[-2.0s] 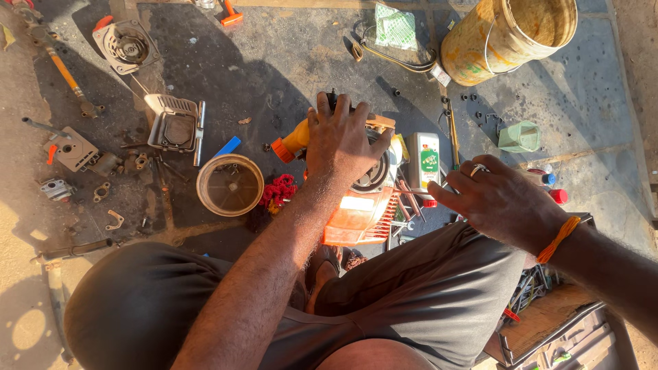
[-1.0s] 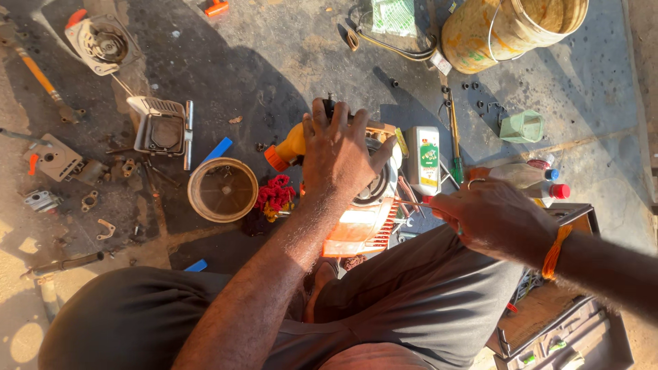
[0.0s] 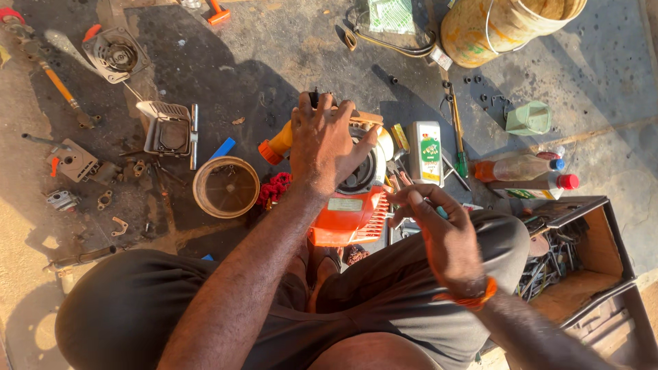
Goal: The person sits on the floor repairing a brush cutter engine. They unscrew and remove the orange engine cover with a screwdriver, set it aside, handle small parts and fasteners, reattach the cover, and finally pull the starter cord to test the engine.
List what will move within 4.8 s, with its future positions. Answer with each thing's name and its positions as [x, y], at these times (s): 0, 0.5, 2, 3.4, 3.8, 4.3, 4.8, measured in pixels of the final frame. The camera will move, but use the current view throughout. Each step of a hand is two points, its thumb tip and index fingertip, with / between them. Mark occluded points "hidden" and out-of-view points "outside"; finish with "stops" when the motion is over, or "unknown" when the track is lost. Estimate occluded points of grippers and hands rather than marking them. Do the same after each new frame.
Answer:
teal-handled screwdriver: [430, 207] [422, 231] [408, 199] hidden [398, 200] [406, 197] [403, 196]
right hand: [416, 194]/[398, 193] [417, 196]/[392, 204] [433, 221]/[420, 201] [384, 264]/[384, 196] [415, 219]/[395, 196] [404, 175]/[404, 172] [432, 207]/[400, 185]

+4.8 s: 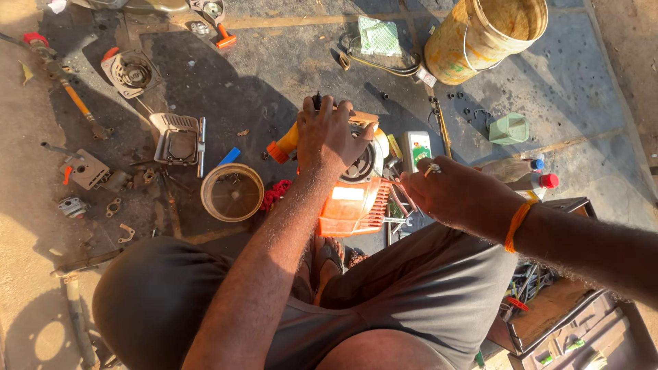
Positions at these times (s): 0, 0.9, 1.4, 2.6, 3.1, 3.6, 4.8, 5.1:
teal-handled screwdriver: [403, 184] [406, 189] hidden [396, 193] [395, 195] [434, 207] [413, 181] [415, 188]
left hand: [374, 128]/[345, 108] [377, 130]/[345, 108] [379, 128]/[345, 108] [360, 136]/[343, 107] [361, 137]/[344, 111] [369, 138]/[346, 102] [378, 133]/[346, 103] [383, 130]/[348, 103]
right hand: [430, 192]/[400, 173] [429, 208]/[403, 181] [431, 191]/[407, 177] [380, 185]/[383, 176] [379, 187]/[381, 176] [444, 203]/[415, 181] [448, 184]/[424, 173] [433, 195]/[429, 192]

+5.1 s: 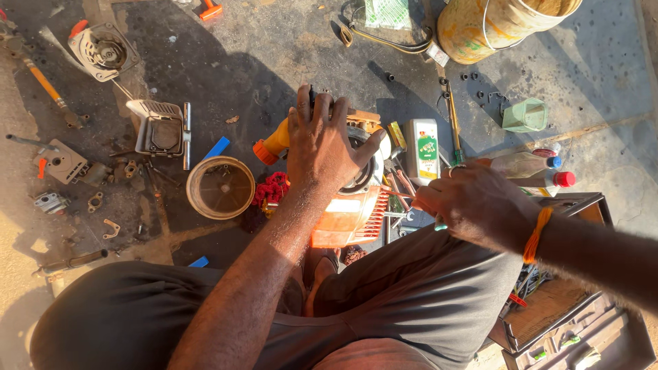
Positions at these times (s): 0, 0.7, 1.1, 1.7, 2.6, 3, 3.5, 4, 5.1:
orange brush cutter engine: [343, 179] [337, 170] [328, 164] [316, 161] [319, 164] [330, 163] [348, 157] [384, 166] [355, 140]
teal-handled screwdriver: [414, 201] [459, 182] [391, 174] [390, 184] [388, 185] [381, 184] hidden hidden hidden
left hand: [381, 135]/[341, 101] [357, 115]/[328, 77] [288, 147]/[268, 138] [295, 173]/[286, 163] [286, 133]/[250, 117] [319, 97]/[296, 107] [330, 94]/[316, 106] [317, 118]/[317, 136] [281, 142]/[267, 155]
right hand: [433, 211]/[429, 207] [439, 180]/[422, 176] [397, 182]/[383, 182] [371, 190]/[365, 179] [390, 190]/[372, 190] [385, 199]/[366, 191] [391, 192]/[373, 183] [464, 161]/[427, 175] [440, 99]/[426, 126]

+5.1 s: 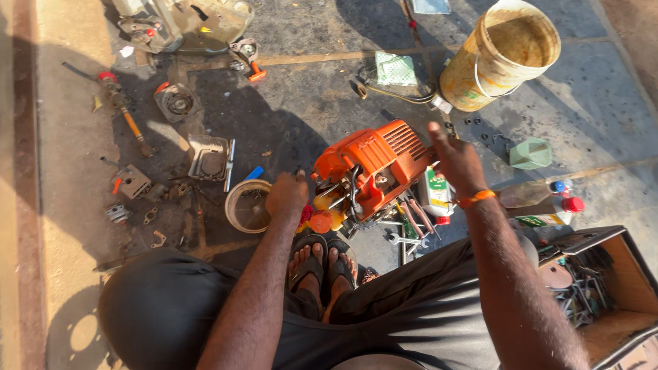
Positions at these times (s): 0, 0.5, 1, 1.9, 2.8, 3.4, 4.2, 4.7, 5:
orange brush cutter engine: [368, 173] [368, 171] [375, 168] [380, 162] [353, 165] [357, 169] [362, 168] [353, 168] [347, 169]
teal-handled screwdriver: hidden hidden hidden [420, 133] [405, 163] [398, 177] [405, 177] [393, 180] [380, 195]
left hand: [304, 167]/[292, 181] [263, 118]/[264, 124] [333, 187]/[327, 187] [363, 215]/[358, 209] [316, 156]/[312, 149] [329, 170]/[316, 166] [333, 179]/[319, 173] [319, 173]/[321, 169] [298, 159]/[308, 160]
right hand: [433, 127]/[427, 154] [376, 224]/[383, 233] [432, 174]/[421, 188] [404, 157]/[415, 121] [404, 180]/[389, 183] [400, 183]/[392, 179] [403, 181]/[392, 181] [392, 180]/[380, 193] [380, 196]/[375, 202]

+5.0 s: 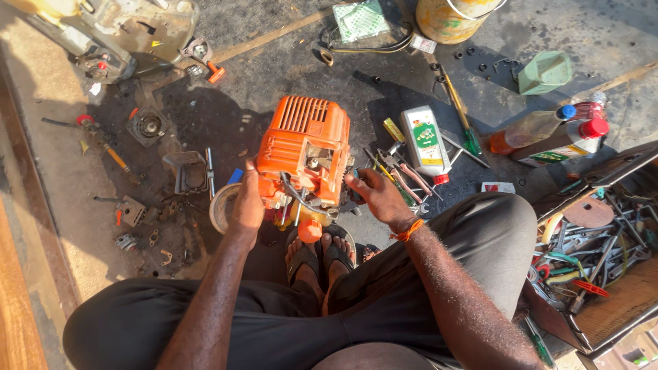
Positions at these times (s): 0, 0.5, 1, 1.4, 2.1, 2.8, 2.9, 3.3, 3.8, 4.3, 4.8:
orange brush cutter engine: [304, 159] [316, 160] [322, 159] [323, 159] [322, 155] [319, 157] [319, 158] [320, 156] [321, 156] [326, 155] [328, 155]
teal-handled screwdriver: [356, 175] hidden hidden hidden [398, 188] [349, 244] stops
black spark plug cable with cap: [300, 198] [300, 198] [300, 198] [300, 198] [300, 198] [330, 196] [331, 196] [328, 200] [319, 201] [317, 169] [320, 172]
left hand: [247, 163]/[268, 159] [290, 192]/[292, 173] [287, 178]/[272, 176] [284, 178]/[258, 168] [336, 198]/[313, 162] [287, 182]/[266, 165] [293, 183]/[271, 164] [299, 186]/[274, 165] [328, 200]/[294, 153] [336, 187]/[318, 149] [337, 180]/[319, 146]
right hand: [348, 178]/[353, 183] [375, 152]/[369, 153] [395, 142]/[387, 150] [389, 168]/[390, 175] [382, 190]/[392, 210] [370, 197]/[373, 174] [361, 202]/[362, 180] [362, 206]/[363, 188] [367, 197]/[361, 179] [371, 151]/[361, 133] [357, 144]/[361, 116]

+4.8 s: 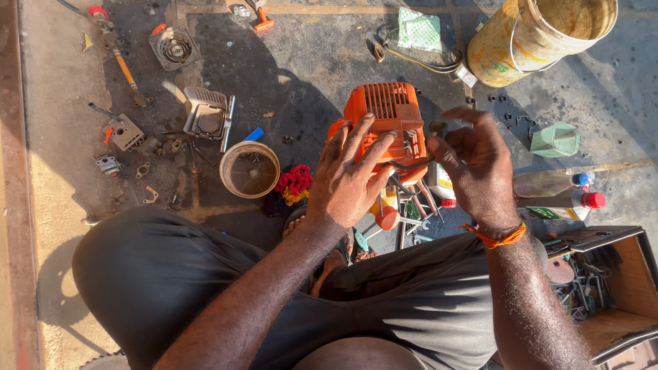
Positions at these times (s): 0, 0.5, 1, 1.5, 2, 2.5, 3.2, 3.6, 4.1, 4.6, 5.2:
black spark plug cable with cap: [422, 160] [417, 145] [419, 152] [411, 168] [415, 172] [413, 157] [413, 167] [405, 173] stops
left hand: [390, 173]/[390, 135] [392, 174]/[391, 135] [396, 178]/[389, 138] [391, 172]/[374, 126] [380, 175]/[379, 122] [385, 170]/[380, 120] [387, 177]/[381, 126] [389, 190]/[377, 128] [397, 190]/[382, 133] [392, 201]/[385, 140] [394, 194]/[380, 138]
right hand: [435, 146]/[445, 121] [422, 145]/[423, 135] [415, 146]/[424, 140] [416, 164]/[428, 156] [422, 170]/[427, 151] [411, 151]/[417, 142] [413, 156]/[419, 153] [405, 156]/[409, 155] [412, 152]/[406, 154] [412, 155]/[408, 156] [405, 150]/[409, 155]

